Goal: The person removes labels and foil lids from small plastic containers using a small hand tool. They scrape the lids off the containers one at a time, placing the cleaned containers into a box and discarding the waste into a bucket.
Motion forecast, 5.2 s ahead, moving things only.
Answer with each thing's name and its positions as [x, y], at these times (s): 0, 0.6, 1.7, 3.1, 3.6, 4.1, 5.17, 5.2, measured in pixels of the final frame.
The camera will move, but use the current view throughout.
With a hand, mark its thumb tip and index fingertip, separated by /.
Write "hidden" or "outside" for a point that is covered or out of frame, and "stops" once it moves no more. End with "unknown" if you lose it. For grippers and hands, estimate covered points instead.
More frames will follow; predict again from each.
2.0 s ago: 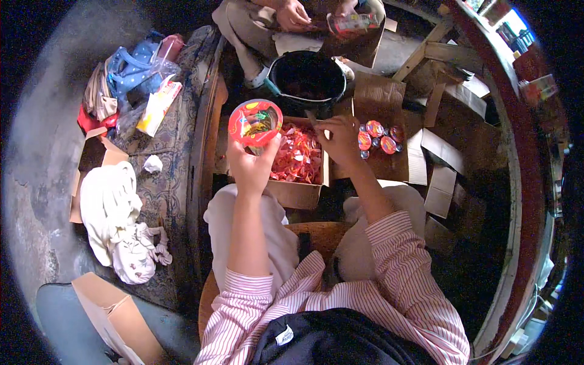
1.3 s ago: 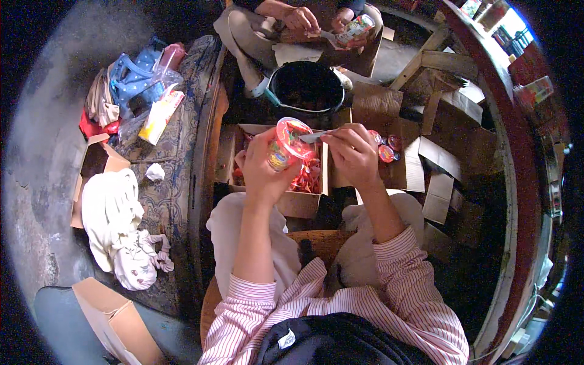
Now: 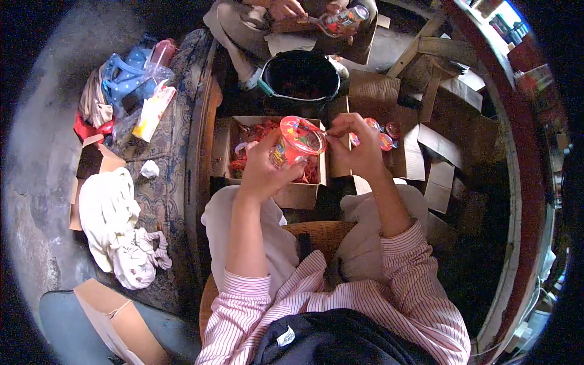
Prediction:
clear printed plastic cup: [295, 144] [302, 146] [297, 148] [292, 142] [297, 146] [296, 149] [294, 176] [293, 175]
small metal knife: [321, 133] [328, 116] [320, 137] [317, 140] stops
torn red foil lid: [303, 135] [314, 140] [303, 145] [298, 136] [305, 140] [305, 141] [310, 157] [309, 154]
left hand: [305, 163]/[293, 133] [312, 163]/[299, 128] [309, 163]/[299, 136] [300, 160]/[283, 127] [304, 166]/[288, 127] [303, 167]/[285, 128] [303, 173]/[299, 149] [305, 174]/[299, 148]
right hand: [332, 139]/[335, 124] [326, 137]/[330, 125] [326, 144]/[329, 138] [335, 144]/[333, 137] [333, 140]/[328, 118] [328, 145]/[324, 112] [321, 155]/[325, 120] [321, 154]/[325, 119]

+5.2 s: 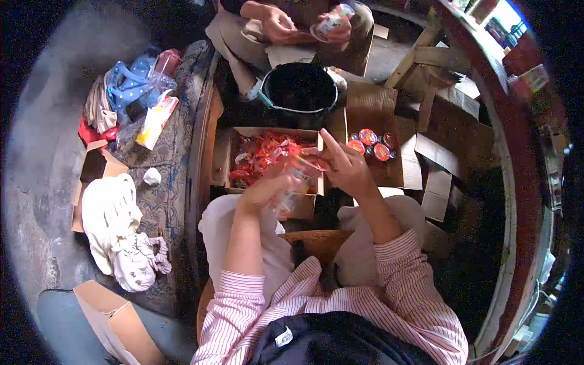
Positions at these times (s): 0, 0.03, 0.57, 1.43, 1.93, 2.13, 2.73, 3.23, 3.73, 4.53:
clear printed plastic cup: [290, 185] [289, 184] [296, 154] [299, 167] [298, 189] [305, 169] [302, 158] [306, 165] [308, 157] [291, 144]
small metal knife: [311, 151] [310, 150] [320, 148] [314, 158] [316, 158] [329, 149] hidden hidden hidden hidden
torn red foil lid: [306, 166] [305, 164] [302, 147] [309, 158] [314, 168] [318, 153] [314, 151] [316, 157] [344, 155] [317, 128]
left hand: [299, 181]/[296, 159] [301, 183]/[296, 158] [311, 173]/[292, 141] [311, 182]/[306, 156] [306, 182]/[312, 165] [316, 179]/[307, 145] [310, 178]/[296, 145] [316, 189]/[306, 151] [313, 180]/[309, 141] [297, 165]/[285, 132]
right hand: [317, 165]/[319, 131] [317, 163]/[320, 130] [330, 150]/[328, 120] [324, 163]/[322, 129] [322, 166]/[323, 132] [324, 160]/[329, 122] [331, 155]/[328, 124] [324, 160]/[321, 139] [329, 145]/[333, 136] [344, 139]/[344, 124]

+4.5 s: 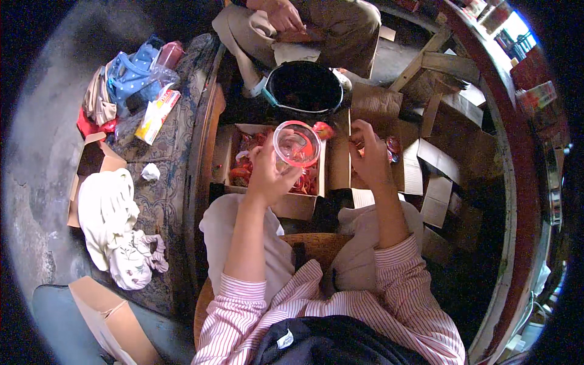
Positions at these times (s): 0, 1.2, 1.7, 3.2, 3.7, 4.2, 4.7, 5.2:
clear printed plastic cup: [296, 146] [305, 159] [306, 160] [264, 142] [288, 153] [290, 144] [325, 103] [330, 101]
left hand: [301, 168]/[291, 134] [302, 179]/[298, 144] [300, 182]/[293, 143] [280, 153]/[262, 133] [302, 167]/[287, 133] [311, 161]/[288, 121] [258, 132]/[233, 124] [255, 130]/[242, 120]
right hand: [350, 143]/[351, 128] [329, 150]/[333, 146] [329, 148]/[333, 145] [326, 125]/[329, 121] [323, 138]/[301, 145] [308, 165]/[306, 152] [329, 109]/[340, 115] [333, 112]/[346, 115]

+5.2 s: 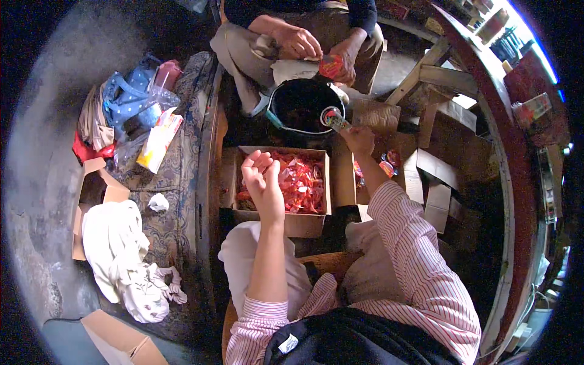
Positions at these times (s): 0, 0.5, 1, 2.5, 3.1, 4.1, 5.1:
clear printed plastic cup: [336, 120] [361, 129] [551, 122] [527, 104] [529, 106] [534, 111] [534, 111]
left hand: [274, 161]/[259, 151] [258, 159]/[247, 152] [251, 164]/[240, 158] [286, 171]/[273, 156] [290, 170]/[275, 154] [287, 174]/[279, 177] [309, 190]/[289, 173]
right hand: [339, 131]/[351, 134] [379, 135]/[384, 136] unknown

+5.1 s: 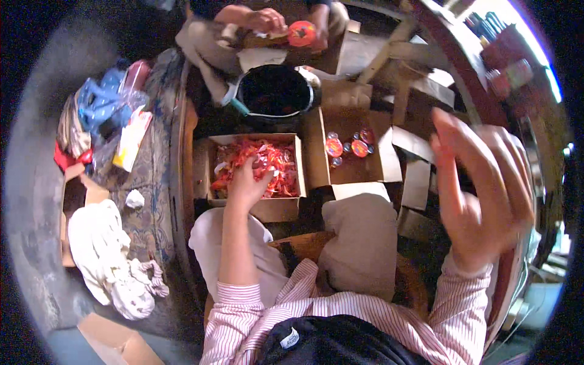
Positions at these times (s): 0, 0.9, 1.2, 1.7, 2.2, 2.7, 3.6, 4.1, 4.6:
plastic cup with red lid: [360, 148] [360, 148] [355, 153] [359, 167] [337, 161] [290, 169] [276, 163] [261, 156] [272, 162]
left hand: [274, 171]/[254, 157] [274, 183]/[256, 168] [275, 192]/[259, 177] [291, 186]/[274, 170] [325, 187]/[309, 148] [313, 183]/[298, 158] [297, 174]/[274, 152] [287, 169]/[260, 144] [291, 173]/[268, 144]
right hand: [442, 151]/[447, 125] [362, 164]/[362, 142] [363, 160]/[357, 142] [357, 172]/[362, 154] [333, 180]/[345, 144] [395, 191]/[410, 166] [512, 209]/[520, 198] [453, 157]/[455, 140] [300, 154]/[275, 140]

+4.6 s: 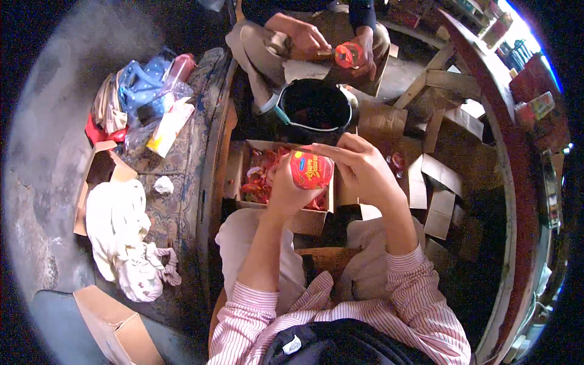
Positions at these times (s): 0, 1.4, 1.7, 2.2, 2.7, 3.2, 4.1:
small metal knife: [310, 149] [314, 164] [315, 162] [339, 157] [343, 147] [326, 158] [327, 160]
right hand: [340, 164]/[319, 147] [340, 176]/[323, 165] [343, 176]/[326, 165] [372, 166]/[352, 154] [363, 156]/[354, 145] [342, 168]/[334, 158] [341, 169]/[331, 159]

